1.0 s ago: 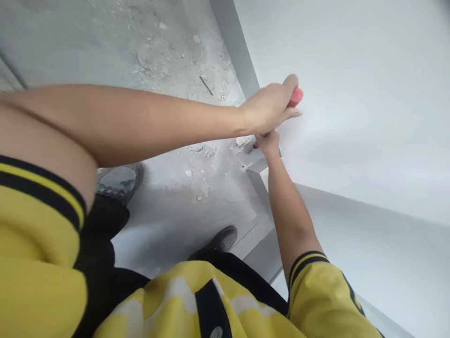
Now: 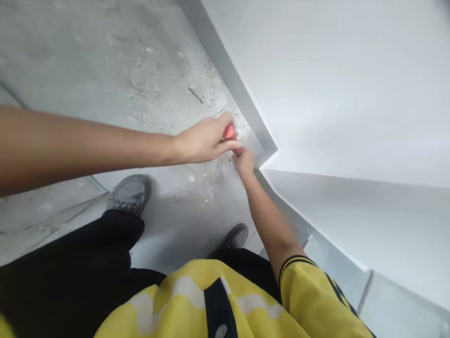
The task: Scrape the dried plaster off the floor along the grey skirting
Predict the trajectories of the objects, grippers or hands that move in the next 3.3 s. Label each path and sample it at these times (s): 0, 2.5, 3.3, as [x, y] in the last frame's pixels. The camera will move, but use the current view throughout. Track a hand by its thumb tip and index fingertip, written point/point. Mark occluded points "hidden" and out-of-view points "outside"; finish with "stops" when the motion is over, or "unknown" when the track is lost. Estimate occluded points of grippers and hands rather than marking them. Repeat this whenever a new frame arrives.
red-handled floor scraper: [235, 145] [249, 122] [257, 119]
left hand: [240, 146]/[230, 138] [263, 102]/[252, 99] [268, 98]/[258, 93]
right hand: [233, 154]/[231, 152] [247, 133]/[246, 131] [254, 135]/[254, 134]

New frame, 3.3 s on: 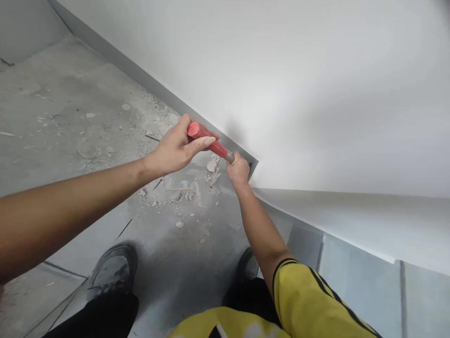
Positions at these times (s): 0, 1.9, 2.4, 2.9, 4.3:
red-handled floor scraper: [222, 152] [201, 160] [205, 167] [199, 208] [204, 216]
right hand: [229, 162]/[230, 160] [220, 172]/[218, 170] [221, 175]/[219, 173] [216, 212]/[217, 208] [210, 204]/[211, 205]

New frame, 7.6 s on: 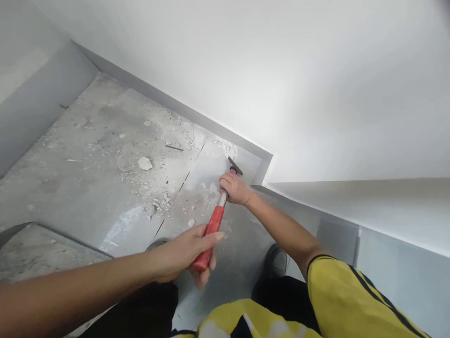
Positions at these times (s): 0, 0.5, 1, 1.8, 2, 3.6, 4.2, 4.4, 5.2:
red-handled floor scraper: [219, 208] [204, 141] [161, 152] [176, 151] [195, 164] [158, 127] [147, 214] [162, 217] [244, 209]
left hand: [225, 226]/[221, 238] [195, 121]/[202, 133] unknown
right hand: [223, 185]/[222, 187] [217, 149]/[216, 147] [177, 153]/[176, 152] [190, 151]/[190, 150] [209, 164]/[208, 165] [173, 134]/[172, 132] [168, 195]/[168, 194] [178, 196]/[175, 195] [224, 200]/[224, 198]

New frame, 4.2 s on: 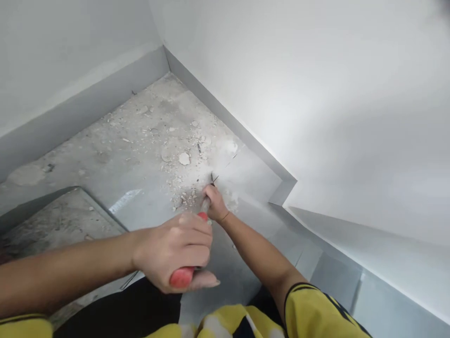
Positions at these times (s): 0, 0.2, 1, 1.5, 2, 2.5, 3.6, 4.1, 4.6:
red-handled floor scraper: [204, 212] [216, 219] [272, 227] [266, 213] [264, 210] [260, 205] [258, 210] [255, 216] [252, 233]
left hand: [219, 263]/[201, 259] [228, 313]/[214, 291] [243, 253]/[245, 230] [214, 238]/[220, 226] [217, 234]/[222, 224] [218, 232]/[222, 225] [220, 227]/[224, 219] [216, 231]/[219, 224] [213, 258]/[206, 258]
right hand: [207, 196]/[208, 195] [217, 199]/[215, 198] [256, 215]/[253, 211] [254, 208]/[251, 196] [248, 202]/[246, 190] [246, 203]/[245, 191] [244, 208]/[244, 196] [243, 217]/[243, 203] [237, 224]/[239, 208]

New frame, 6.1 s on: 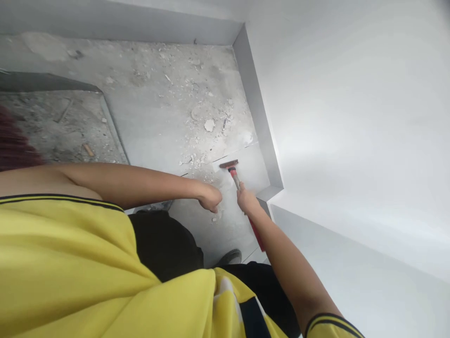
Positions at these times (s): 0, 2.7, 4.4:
red-handled floor scraper: [246, 204] [259, 210] [247, 209]
right hand: [239, 192]/[242, 184] [250, 202]/[252, 194] [241, 208]/[242, 196]

